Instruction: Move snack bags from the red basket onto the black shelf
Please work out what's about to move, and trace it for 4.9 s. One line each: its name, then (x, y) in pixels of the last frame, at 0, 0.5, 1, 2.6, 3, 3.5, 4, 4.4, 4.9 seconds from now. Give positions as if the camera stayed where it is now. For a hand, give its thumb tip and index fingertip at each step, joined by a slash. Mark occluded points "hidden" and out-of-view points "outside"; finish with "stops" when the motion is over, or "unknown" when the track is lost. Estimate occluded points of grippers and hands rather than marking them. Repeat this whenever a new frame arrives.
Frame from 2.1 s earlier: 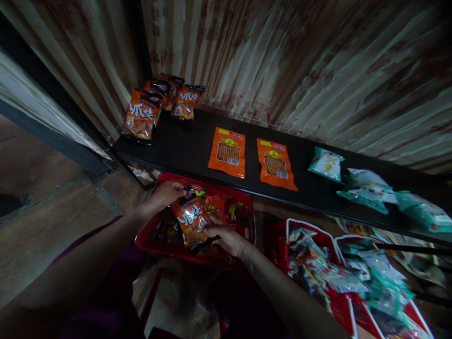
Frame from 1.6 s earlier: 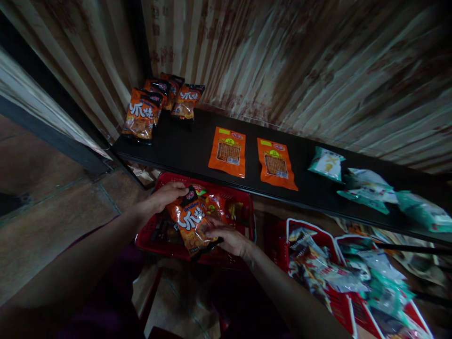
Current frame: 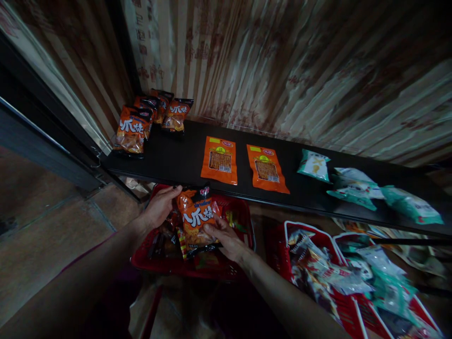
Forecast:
orange and black snack bag: (198, 220) (189, 218) (186, 206) (191, 203) (191, 204) (191, 202) (189, 198) stops
left hand: (184, 187)/(187, 190) (177, 182)/(175, 191) unknown
right hand: (205, 227)/(200, 213) (202, 229)/(196, 219) (199, 229)/(198, 223) (199, 231)/(200, 228) (201, 231)/(202, 221) (205, 227)/(210, 226) (211, 218)/(213, 222) (217, 213)/(213, 223) (211, 219)/(213, 218)

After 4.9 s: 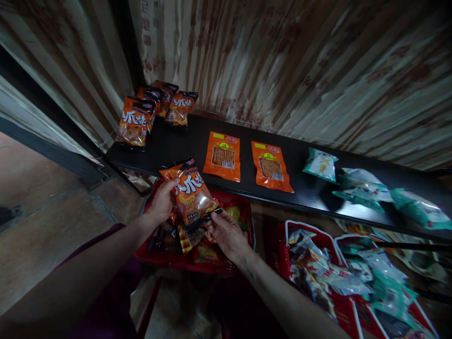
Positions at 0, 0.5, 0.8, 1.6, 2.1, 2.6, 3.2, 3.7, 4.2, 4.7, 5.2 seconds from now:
orange and black snack bag: (191, 194) (192, 193) (193, 194) (194, 196) (190, 204) (185, 200) (201, 229) (208, 225) (208, 225) (207, 215) (210, 215)
left hand: (180, 179)/(183, 181) (180, 178)/(184, 180) (182, 179)/(185, 180) (182, 186)/(183, 186) (177, 181)/(190, 184) (173, 177)/(187, 179) (202, 203)/(210, 206) (201, 231)/(211, 212) (202, 239)/(213, 215) (197, 229)/(207, 211) (203, 228)/(211, 213)
right hand: (212, 215)/(215, 214) (212, 215)/(217, 218) (214, 214)/(218, 217) (211, 229)/(202, 218) (198, 235)/(189, 225) (203, 226)/(202, 216) (223, 204)/(218, 210) (231, 200)/(229, 211) (231, 200)/(233, 215) (225, 205)/(217, 203) (220, 208)/(219, 201)

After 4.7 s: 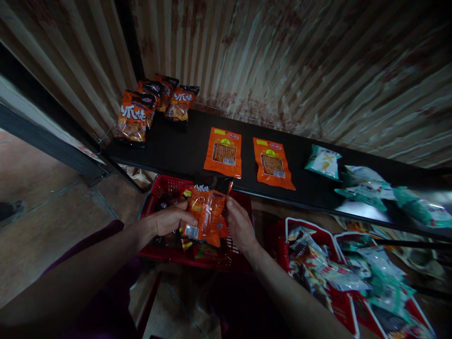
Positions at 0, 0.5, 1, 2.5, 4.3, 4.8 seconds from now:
orange and black snack bag: (208, 212) (210, 211) (204, 200) (204, 191) stops
left hand: (198, 225)/(207, 208) (204, 225)/(212, 210) (202, 209)/(206, 199) (198, 198)/(203, 189) (199, 204)/(201, 191) (200, 204)/(202, 191)
right hand: (226, 201)/(218, 200) (221, 204)/(219, 197) (216, 209)/(217, 191) (219, 204)/(215, 199) unknown

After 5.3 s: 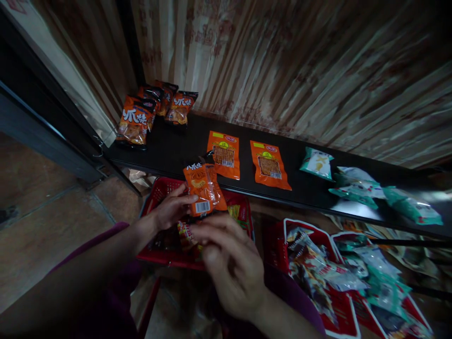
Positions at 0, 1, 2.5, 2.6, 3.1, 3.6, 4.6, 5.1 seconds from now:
orange and black snack bag: (203, 187) (201, 181) (202, 183) (202, 183) (208, 185) (216, 184) (211, 184) (206, 178)
left hand: (200, 197)/(200, 185) (197, 190)/(197, 178) (201, 192)/(200, 180) (201, 192)/(200, 180) (194, 185)/(201, 180) (196, 187)/(195, 177) (200, 195)/(197, 169) (199, 193)/(194, 166)
right hand: (208, 241)/(196, 228) (212, 201)/(215, 197) (220, 206)/(216, 184) (219, 207)/(216, 184) (208, 212)/(226, 181) (229, 199)/(218, 189) (204, 212)/(207, 200) (216, 201)/(217, 195)

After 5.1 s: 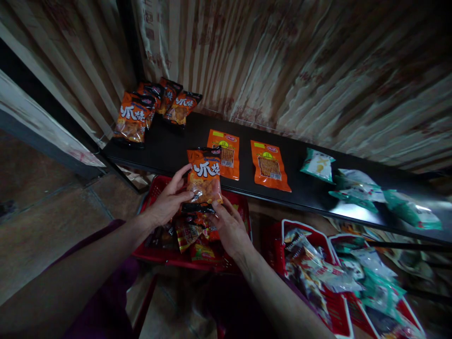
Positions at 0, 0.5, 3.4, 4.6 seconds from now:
orange and black snack bag: (204, 178) (204, 180) (173, 118) (175, 117)
left hand: (196, 194)/(192, 165) (193, 198)/(193, 170) (170, 130)/(166, 114) (171, 131)/(168, 115)
right hand: (214, 202)/(214, 196) (210, 197)/(209, 189) (185, 100)/(185, 103) (181, 107)/(188, 106)

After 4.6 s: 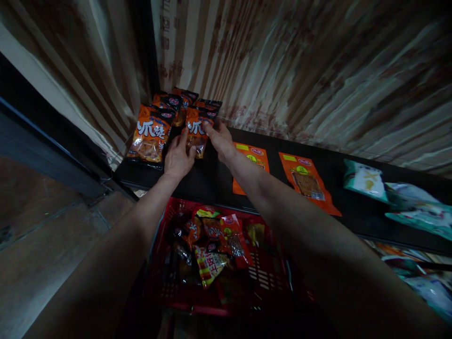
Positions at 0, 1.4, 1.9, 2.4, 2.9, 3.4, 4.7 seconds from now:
orange and black snack bag: (215, 233) (225, 250) (214, 247) (216, 268) (218, 271) (228, 271) (237, 275)
left hand: (192, 148)/(189, 129) (220, 252)/(226, 244) (211, 242)/(208, 240) unknown

